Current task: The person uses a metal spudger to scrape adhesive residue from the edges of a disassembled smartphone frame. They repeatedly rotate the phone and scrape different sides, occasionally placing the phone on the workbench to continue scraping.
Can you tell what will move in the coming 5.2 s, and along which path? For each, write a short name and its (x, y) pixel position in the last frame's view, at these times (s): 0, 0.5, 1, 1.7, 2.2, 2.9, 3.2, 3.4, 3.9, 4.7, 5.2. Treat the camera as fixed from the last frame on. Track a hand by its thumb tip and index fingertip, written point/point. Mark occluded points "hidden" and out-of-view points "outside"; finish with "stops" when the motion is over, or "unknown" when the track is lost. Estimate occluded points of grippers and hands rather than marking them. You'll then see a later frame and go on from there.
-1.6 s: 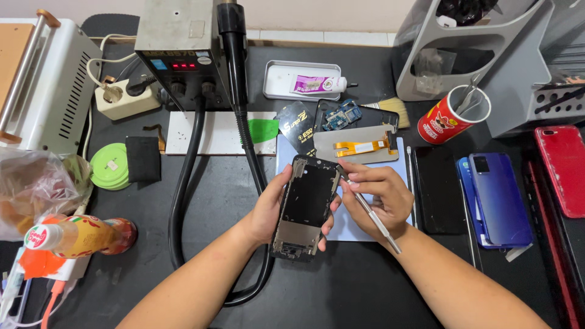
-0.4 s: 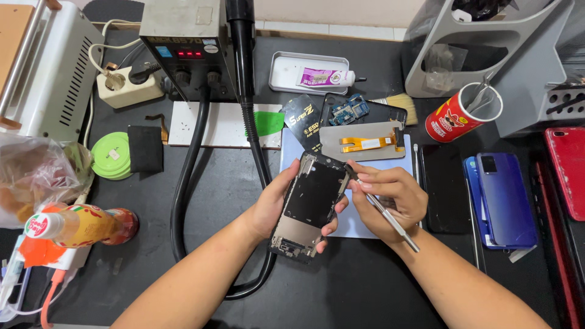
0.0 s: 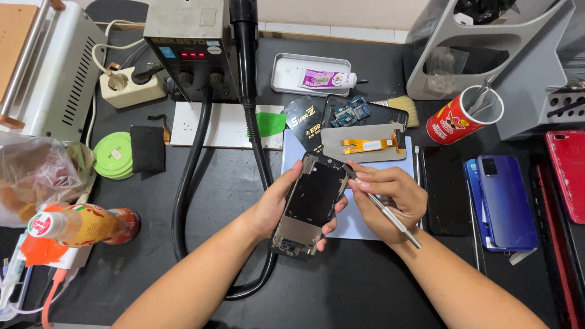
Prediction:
silver metal spudger: (385, 210) (383, 210) (382, 209) (382, 211) (379, 210) (390, 192) (396, 196) (395, 198) (392, 204) (386, 196) (383, 200)
left hand: (299, 159)/(348, 183) (299, 160)/(347, 183) (300, 160)/(346, 183) (296, 159)/(346, 183) (297, 161)/(344, 182) (309, 167)/(350, 191) (304, 160)/(353, 186) (302, 158)/(353, 185) (293, 151)/(347, 178) (297, 156)/(352, 180) (299, 157)/(351, 180)
right hand: (353, 182)/(362, 184) (352, 182)/(362, 184) (352, 182)/(361, 183) (352, 182)/(362, 183) (349, 184)/(358, 184) (351, 171)/(378, 182) (364, 168)/(387, 185) (363, 171)/(389, 184) (363, 180)/(386, 189) (365, 174)/(373, 166) (358, 179)/(366, 175)

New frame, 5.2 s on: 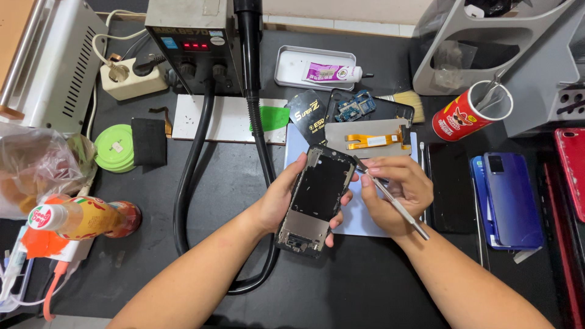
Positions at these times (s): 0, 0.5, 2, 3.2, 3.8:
left hand: (304, 152)/(357, 177) (306, 154)/(354, 181) (308, 156)/(355, 184) (305, 154)/(357, 181) (319, 163)/(352, 188)
right hand: (365, 175)/(373, 171) (360, 179)/(370, 177) (357, 183)/(365, 178) (367, 181)/(371, 172) (354, 168)/(380, 182)

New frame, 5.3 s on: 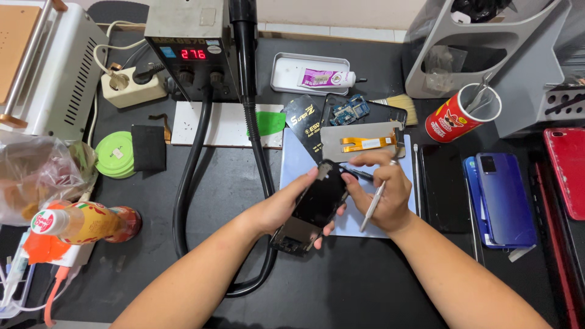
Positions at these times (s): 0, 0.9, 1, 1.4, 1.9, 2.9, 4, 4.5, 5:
black disassembled smartphone frame: (311, 207) (311, 206) (312, 205) (311, 207) (311, 195) (308, 195) (308, 202) stops
silver metal spudger: (378, 193) (380, 183) (380, 183) (378, 181) (381, 185) (390, 206) (388, 185) (378, 190) (381, 193)
left hand: (314, 168)/(347, 195) (311, 165)/(345, 190) (310, 165)/(345, 185) (311, 166)/(345, 186) (298, 158)/(340, 177) (288, 158)/(335, 161) (293, 158)/(341, 171) (299, 161)/(342, 177) (298, 162)/(344, 179)
right hand: (343, 175)/(374, 179) (347, 168)/(374, 178) (348, 169)/(374, 179) (346, 169)/(371, 177) (348, 172)/(374, 177) (382, 193)/(370, 170) (361, 166)/(366, 164) (355, 170)/(360, 167) (355, 172)/(361, 169)

